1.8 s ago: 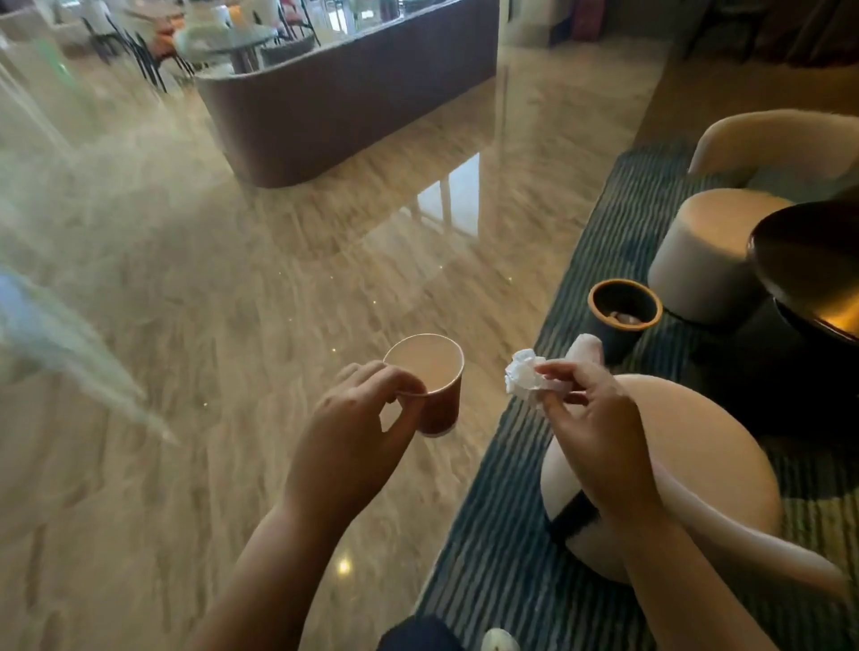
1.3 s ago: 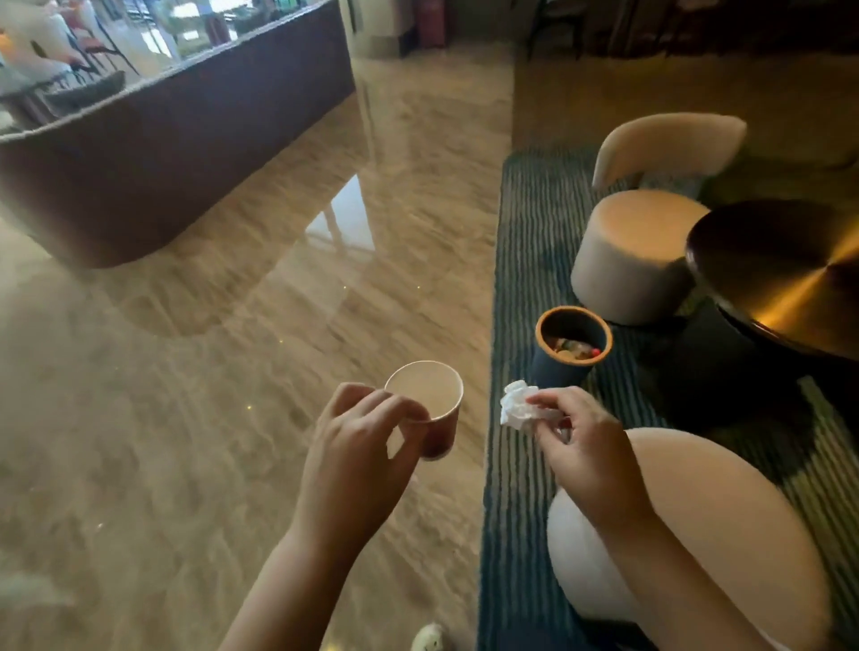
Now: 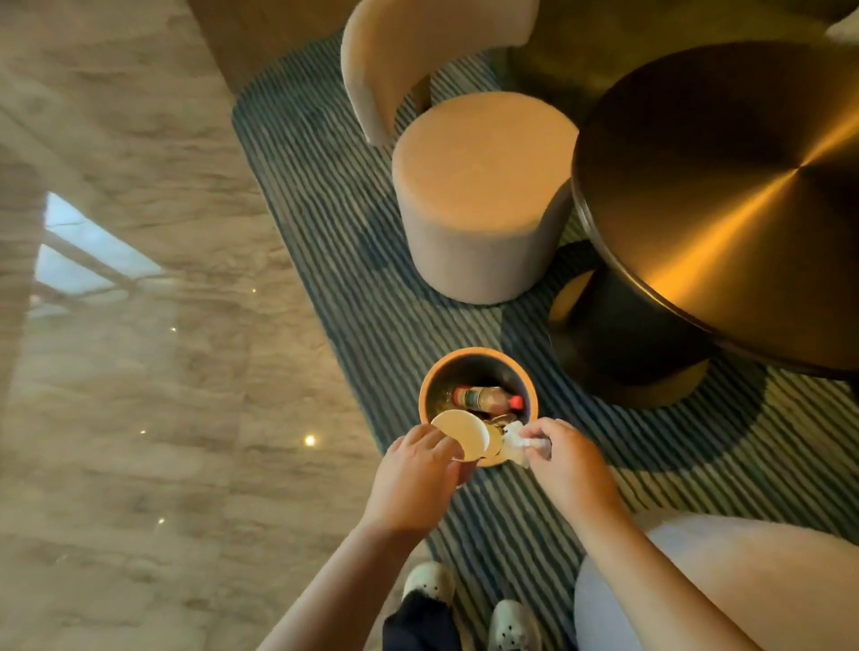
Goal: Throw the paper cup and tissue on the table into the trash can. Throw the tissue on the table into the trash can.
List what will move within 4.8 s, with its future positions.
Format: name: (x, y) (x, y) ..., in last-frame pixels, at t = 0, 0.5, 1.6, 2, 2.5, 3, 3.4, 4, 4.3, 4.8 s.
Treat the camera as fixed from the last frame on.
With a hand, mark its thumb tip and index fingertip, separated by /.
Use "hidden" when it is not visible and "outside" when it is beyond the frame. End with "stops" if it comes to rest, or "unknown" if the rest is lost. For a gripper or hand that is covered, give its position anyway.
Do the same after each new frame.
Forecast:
red paper cup: (460, 439) (456, 386) hidden hidden hidden hidden hidden hidden hidden hidden
crumpled white tissue ball: (519, 440) (483, 385) hidden hidden hidden hidden hidden hidden hidden hidden
left hand: (470, 459)/(468, 455) (458, 387)/(465, 366) unknown
right hand: (527, 445)/(516, 434) (500, 393)/(496, 378) unknown

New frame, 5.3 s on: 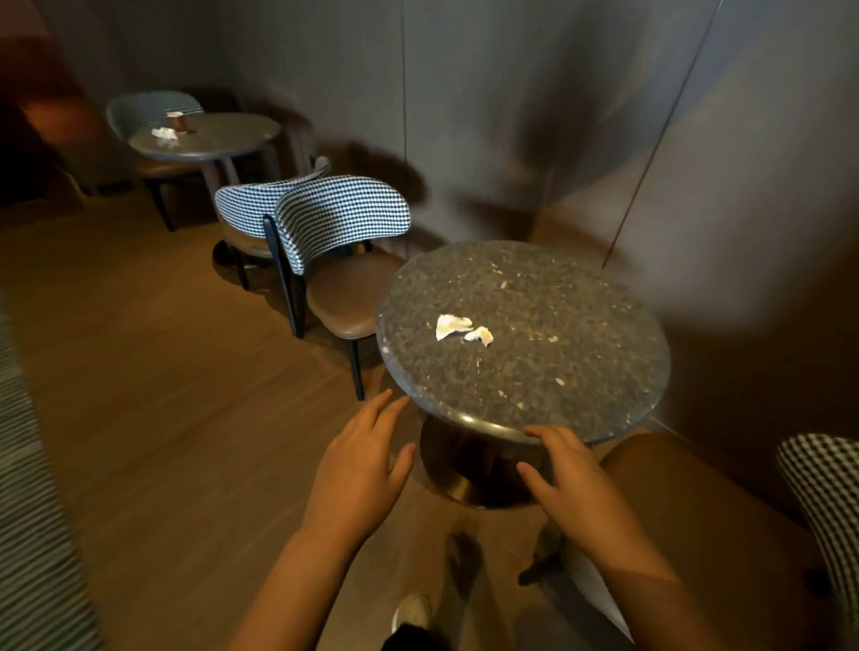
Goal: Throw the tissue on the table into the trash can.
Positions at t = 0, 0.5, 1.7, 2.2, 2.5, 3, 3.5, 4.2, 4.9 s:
white tissue piece: (451, 325) (451, 325) (290, 332) hidden hidden hidden hidden hidden hidden
small crumpled white tissue: (479, 336) (479, 336) (348, 317) hidden hidden hidden hidden hidden hidden
left hand: (415, 442)/(407, 390) (442, 332)/(436, 306) (291, 343)/(289, 341) unknown
right hand: (517, 463)/(520, 426) (492, 343)/(500, 326) (344, 319)/(340, 314) unknown

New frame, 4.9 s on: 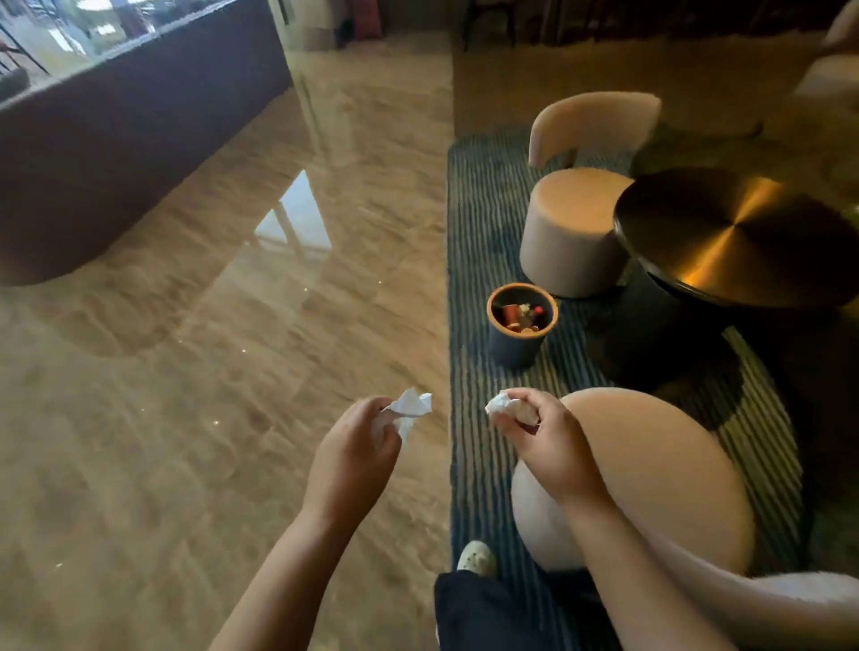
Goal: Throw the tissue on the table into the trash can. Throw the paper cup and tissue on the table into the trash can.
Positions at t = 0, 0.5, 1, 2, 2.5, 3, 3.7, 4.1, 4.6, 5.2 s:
white tissue piece: (405, 409) (464, 255) (508, 236) (514, 289) (511, 129) hidden hidden hidden hidden hidden
small crumpled white tissue: (511, 409) (544, 230) (553, 224) (529, 267) hidden hidden hidden hidden hidden hidden
left hand: (395, 423)/(403, 411) (465, 240)/(467, 225) (506, 217)/(510, 210) (519, 269)/(518, 263) (582, 90)/(600, 66) outside unknown
right hand: (492, 408)/(500, 395) (530, 231)/(535, 231) (545, 225)/(548, 225) (536, 271)/(545, 274) (584, 100)/(619, 97) (702, 40)/outside unknown

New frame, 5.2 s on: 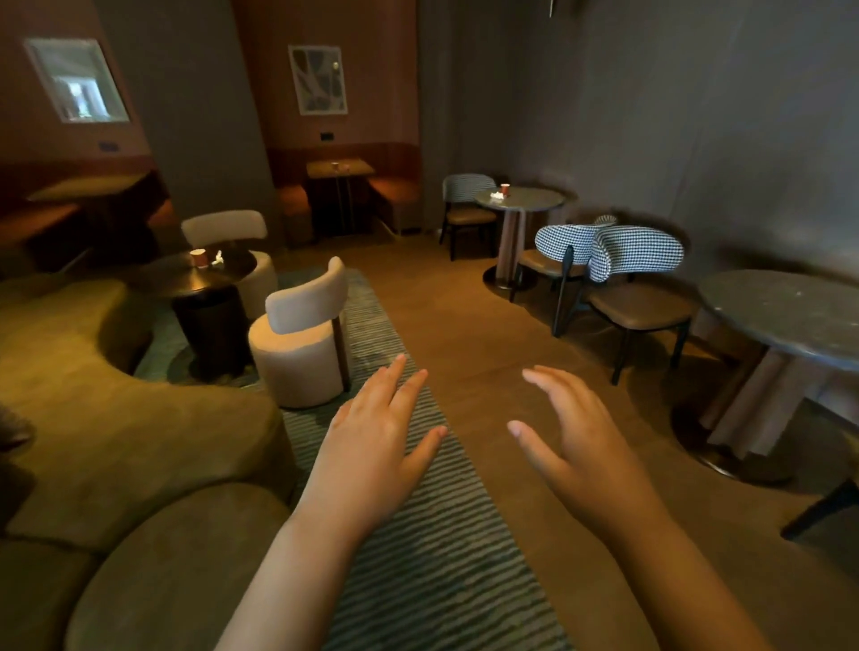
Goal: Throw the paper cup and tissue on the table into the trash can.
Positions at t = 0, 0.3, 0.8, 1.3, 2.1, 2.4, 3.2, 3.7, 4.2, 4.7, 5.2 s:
red paper cup: (505, 191) (505, 191) (505, 191) (505, 191) (505, 191) (505, 191) (505, 191) (505, 191) (506, 189) (485, 166) (446, 155)
large crumpled white tissue: (497, 196) (497, 196) (497, 196) (497, 196) (497, 196) (497, 196) (497, 196) (497, 196) (500, 196) (479, 170) (449, 160)
left hand: (449, 419)/(427, 351) (491, 273)/(474, 235) (539, 222)/(531, 200) (501, 201)/(493, 186) (500, 172)/(496, 160) (489, 169)/(484, 160) (497, 172)/(495, 169) (499, 191)/(498, 190) (498, 196)/(498, 197) (477, 171)/(478, 170) (451, 161)/(452, 159)
right hand: (507, 422)/(513, 366) (536, 267)/(540, 243) (572, 229)/(581, 213) (519, 204)/(523, 193) (517, 173)/(520, 168) (505, 170)/(507, 164) (506, 171)/(509, 167) (506, 187)/(506, 184) (508, 187)/(508, 188) (490, 164)/(489, 164) (452, 156)/(450, 154)

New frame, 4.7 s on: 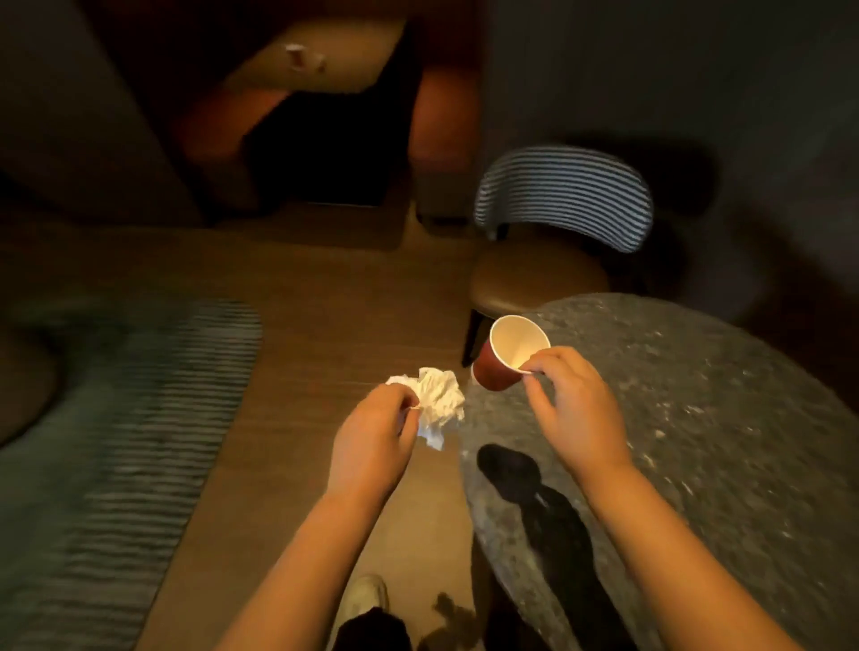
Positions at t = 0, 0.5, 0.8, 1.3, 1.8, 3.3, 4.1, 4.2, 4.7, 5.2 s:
red paper cup: (509, 353) outside hidden hidden hidden hidden hidden hidden hidden hidden
large crumpled white tissue: (434, 400) outside hidden hidden hidden hidden hidden hidden hidden hidden
right hand: (527, 377)/(522, 368) outside unknown

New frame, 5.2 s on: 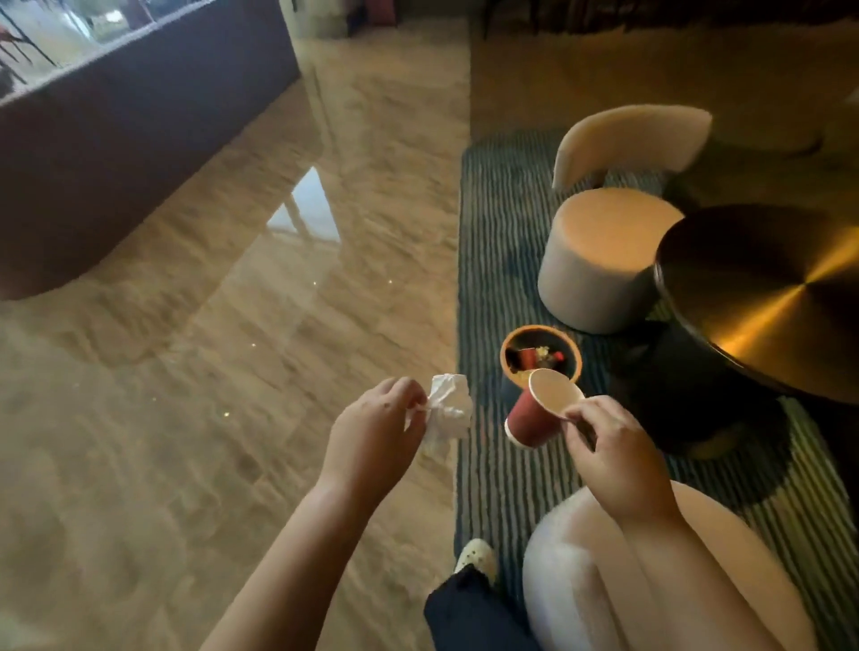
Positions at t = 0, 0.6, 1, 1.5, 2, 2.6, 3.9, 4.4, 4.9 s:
red paper cup: (541, 408) (538, 252) (550, 251) (543, 316) (534, 343) hidden (537, 338) (537, 338) hidden
large crumpled white tissue: (448, 408) (503, 265) (515, 277) (517, 338) (517, 365) (517, 365) (517, 365) (517, 365) hidden
left hand: (422, 410)/(422, 409) (490, 236)/(492, 237) (509, 245)/(512, 247) (513, 317)/(514, 317) (519, 339)/(523, 333) (443, 404)/(444, 397) (534, 329)/(540, 322) (634, 187)/(664, 161) outside
right hand: (567, 429)/(563, 419) (550, 275)/(550, 273) (553, 277)/(555, 276) (541, 334)/(543, 331) (539, 354)/(541, 349) (511, 342)/(511, 337) (551, 356)/(560, 351) (665, 214)/(700, 209) outside

